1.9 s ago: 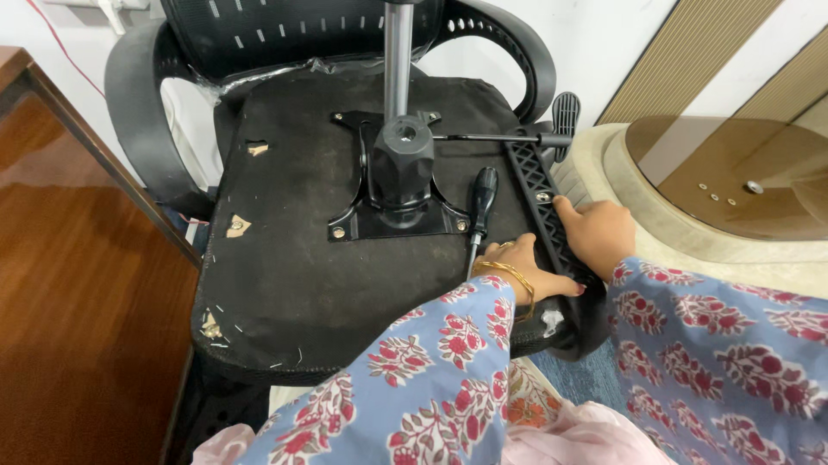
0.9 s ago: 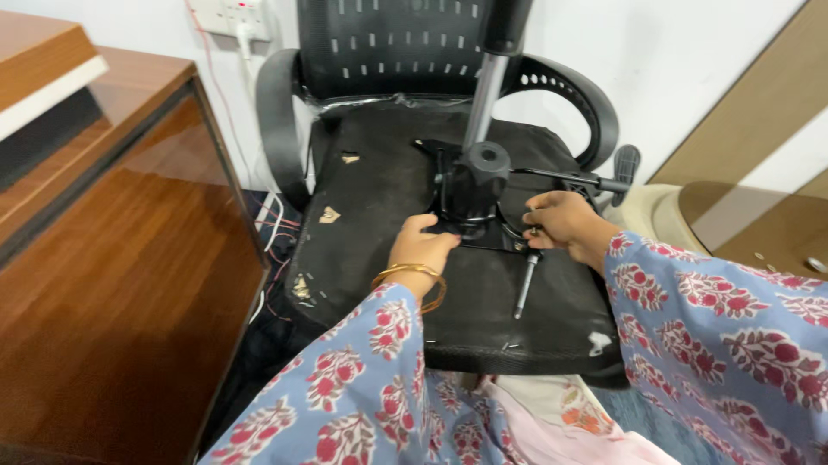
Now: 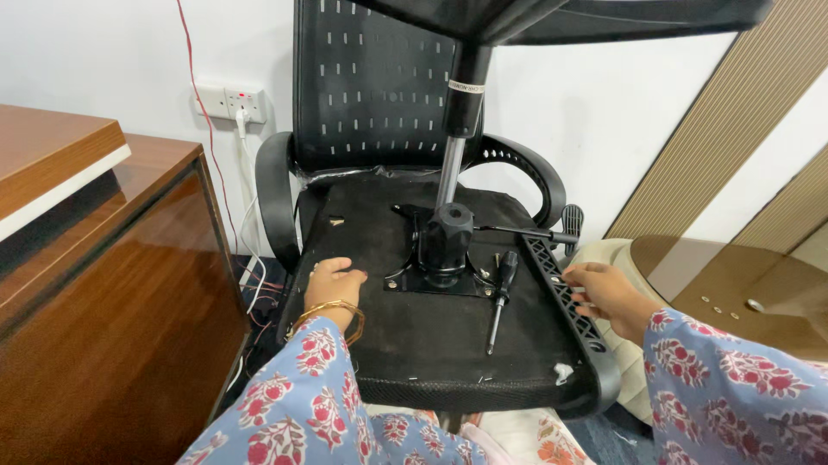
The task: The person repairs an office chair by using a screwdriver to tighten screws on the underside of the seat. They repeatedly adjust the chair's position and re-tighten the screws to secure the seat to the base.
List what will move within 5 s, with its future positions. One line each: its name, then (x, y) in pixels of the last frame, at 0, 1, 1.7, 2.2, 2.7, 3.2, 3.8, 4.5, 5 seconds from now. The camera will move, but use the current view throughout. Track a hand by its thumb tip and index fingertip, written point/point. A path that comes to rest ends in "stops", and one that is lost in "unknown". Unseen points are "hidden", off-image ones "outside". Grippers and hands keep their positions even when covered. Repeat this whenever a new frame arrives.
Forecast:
black lattice armrest: (565, 301) (551, 288) (551, 288) (551, 288) (551, 288) (580, 323) (581, 332) (583, 324) (576, 325)
black mesh-back office chair: (382, 129) (393, 136) (398, 141) (402, 145) (405, 143) (408, 155) stops
left hand: (363, 274)/(347, 263) (261, 214)/(255, 230) (263, 237)/(253, 263) (263, 241)/(248, 255) (275, 242)/(238, 255) (295, 300)/(251, 315) (309, 292)/(278, 287) (459, 277)/(425, 260) (456, 249)/(416, 245)
right hand: (571, 275)/(564, 278) (564, 219)/(576, 231) (572, 216)/(566, 243) (582, 226)/(577, 250) (591, 241)/(585, 260) (577, 288)/(566, 295) (572, 291)/(575, 293) (579, 286)/(585, 285) (553, 301)/(586, 327)

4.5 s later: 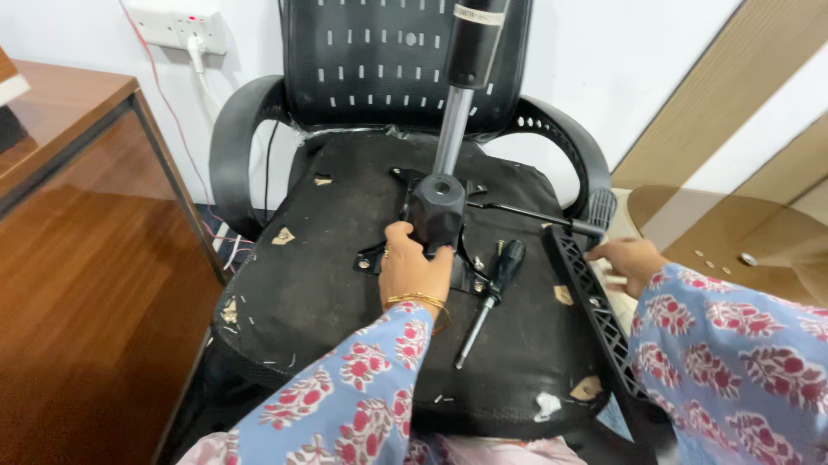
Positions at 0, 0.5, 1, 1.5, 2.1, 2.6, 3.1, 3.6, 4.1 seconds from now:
black chair seat with gas-lift column: (424, 264) (414, 259) (421, 268) (409, 264) (412, 265) (411, 261) (404, 263) (402, 274) (402, 274)
black lattice armrest: (599, 314) (592, 319) (590, 321) (574, 311) (582, 314) (584, 311) (574, 265) stops
left hand: (447, 249)/(406, 228) (443, 214)/(396, 209) (456, 215)/(410, 228) (445, 216)/(399, 224) (450, 215)/(404, 222) (447, 216)/(399, 217) (439, 211)/(411, 208) (405, 209)/(398, 211) (241, 270)/(241, 264)
right hand: (585, 251)/(591, 249) (556, 271)/(591, 299) (552, 265)/(597, 274) (552, 262)/(598, 267) (557, 264)/(607, 269) (558, 262)/(604, 263) (487, 230)/(497, 233) (424, 214)/(428, 221) (352, 249)/(357, 256)

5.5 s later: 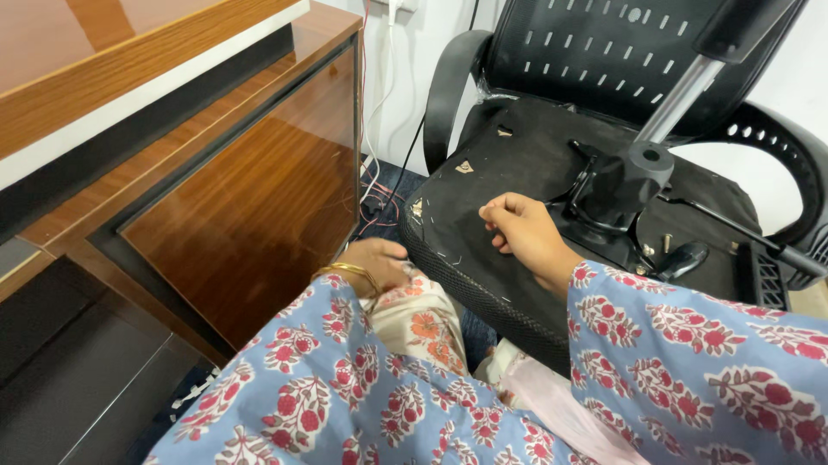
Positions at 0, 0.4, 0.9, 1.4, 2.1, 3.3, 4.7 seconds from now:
black chair seat with gas-lift column: (595, 240) (598, 238) (600, 235) (596, 236) (598, 239) (565, 245) (575, 261)
black lattice armrest: (768, 287) (768, 287) (768, 287) (768, 287) (768, 287) (768, 287) (747, 358)
left hand: (408, 279)/(406, 256) (427, 211)/(424, 204) (423, 236)/(410, 219) (454, 229)/(441, 202) (430, 241)/(411, 232) (441, 180)/(416, 167) (441, 219)/(399, 211)
right hand: (485, 210)/(482, 218) (482, 225)/(481, 232) (483, 232)/(481, 237) (462, 251)/(473, 240) (486, 268)/(498, 266) (555, 234)/(556, 248) (709, 304)/(758, 322)

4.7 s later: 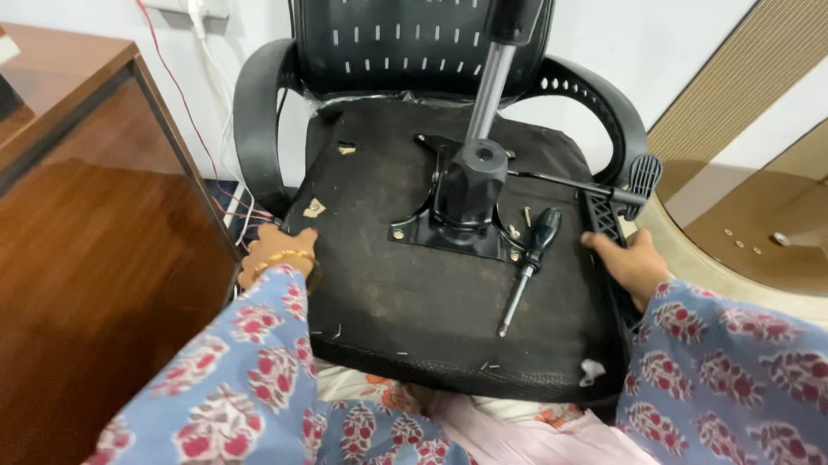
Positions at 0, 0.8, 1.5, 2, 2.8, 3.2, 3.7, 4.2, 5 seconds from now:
black chair seat with gas-lift column: (457, 236) (456, 229) (443, 235) (444, 248) (436, 248) (447, 251) (450, 239) (438, 239) (438, 239)
black lattice armrest: (621, 282) (620, 267) (611, 273) (611, 282) (606, 275) (617, 279) (604, 272) (593, 272) (593, 272)
black mesh-back office chair: (408, 57) (408, 57) (408, 57) (418, 33) (411, 26) (410, 35) (410, 35) (410, 35) (425, 36)
left hand: (313, 232)/(267, 234) (301, 237)/(246, 278) (283, 232)/(245, 251) (278, 169)/(214, 171) (279, 173)/(212, 180) (333, 203)/(284, 189) (339, 206)/(299, 187) (314, 190)/(270, 181) (248, 148)/(220, 161)
right hand: (584, 241)/(627, 243) (590, 227)/(609, 259) (611, 203)/(591, 251) (624, 164)/(611, 191) (584, 176)/(600, 215) (567, 237)/(600, 248) (558, 214)/(598, 225) (619, 148)/(638, 168) (603, 157)/(604, 169)

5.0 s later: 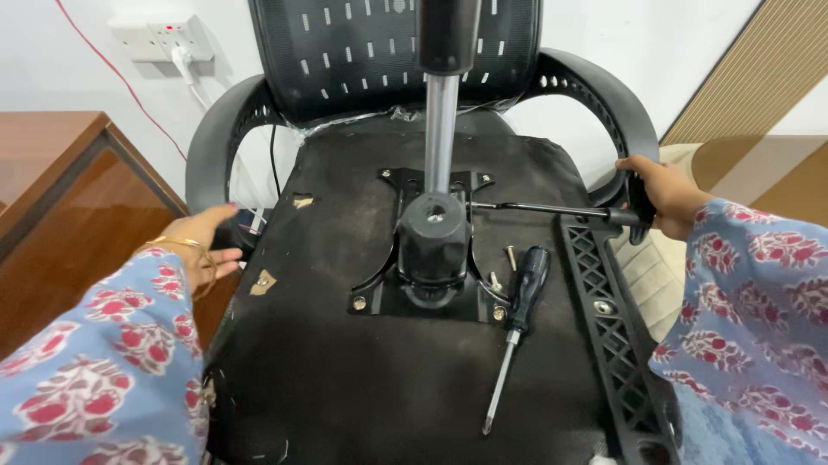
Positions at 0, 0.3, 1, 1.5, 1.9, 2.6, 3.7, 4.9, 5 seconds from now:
black chair seat with gas-lift column: (431, 296) (431, 296) (431, 296) (431, 296) (431, 296) (441, 293) (433, 314) stops
black lattice armrest: (611, 329) (611, 329) (611, 329) (611, 329) (652, 336) (652, 348) (658, 384) stops
black mesh-back office chair: (395, 71) (387, 73) (386, 74) (390, 79) (390, 88) stops
silver screw: (495, 282) (495, 282) (495, 282) (495, 282) (495, 282) (495, 282) (513, 288) (528, 273) (531, 274)
left hand: (232, 206)/(211, 217) (247, 217)/(205, 220) (251, 216)/(232, 224) (252, 225)/(238, 227) (289, 234)/(244, 227) (384, 288)/(358, 266) (464, 293)/(464, 281) (456, 301)/(457, 287) (455, 301)/(456, 287)
right hand: (625, 165)/(628, 177) (624, 163)/(623, 182) (633, 169)/(632, 187) (640, 175)/(638, 197) (629, 228)/(626, 252) (605, 280)/(664, 278) (515, 285)/(523, 263) (543, 252)/(530, 251) (547, 253)/(534, 253)

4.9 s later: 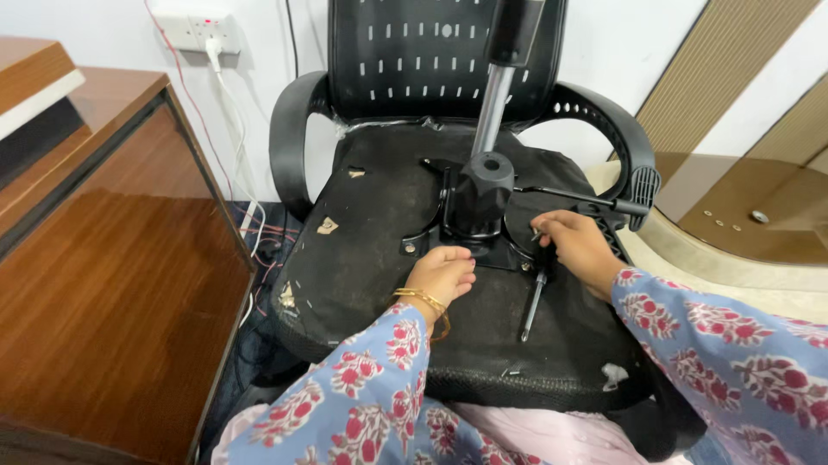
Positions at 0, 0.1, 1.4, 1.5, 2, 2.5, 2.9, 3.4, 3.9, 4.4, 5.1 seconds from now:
black-handled screwdriver: (541, 278) (541, 278) (545, 270) (556, 271) (566, 259) (596, 233) (622, 243) (683, 273) (659, 295) (645, 287) (668, 291)
silver screw: (536, 234) (539, 235) (459, 246) (453, 241) (464, 244) hidden hidden hidden hidden hidden hidden
left hand: (471, 263)/(469, 256) (470, 262)/(468, 255) (465, 252)/(468, 247) (459, 246)/(460, 241) (475, 246)/(477, 237) (514, 268)/(524, 244) (529, 242)/(540, 225) (522, 223)/(522, 218) (525, 236)/(523, 227) (539, 247)/(549, 240) (601, 266)/(609, 239)
right hand: (544, 226)/(532, 227) (547, 227)/(535, 230) (528, 258)/(575, 232) (543, 254)/(564, 249) (569, 208)/(565, 228) (633, 183)/(631, 203) (650, 195)/(640, 209) (712, 224)/(697, 237) (643, 244)/(646, 259) (618, 239)/(622, 251) (695, 239)/(696, 254)

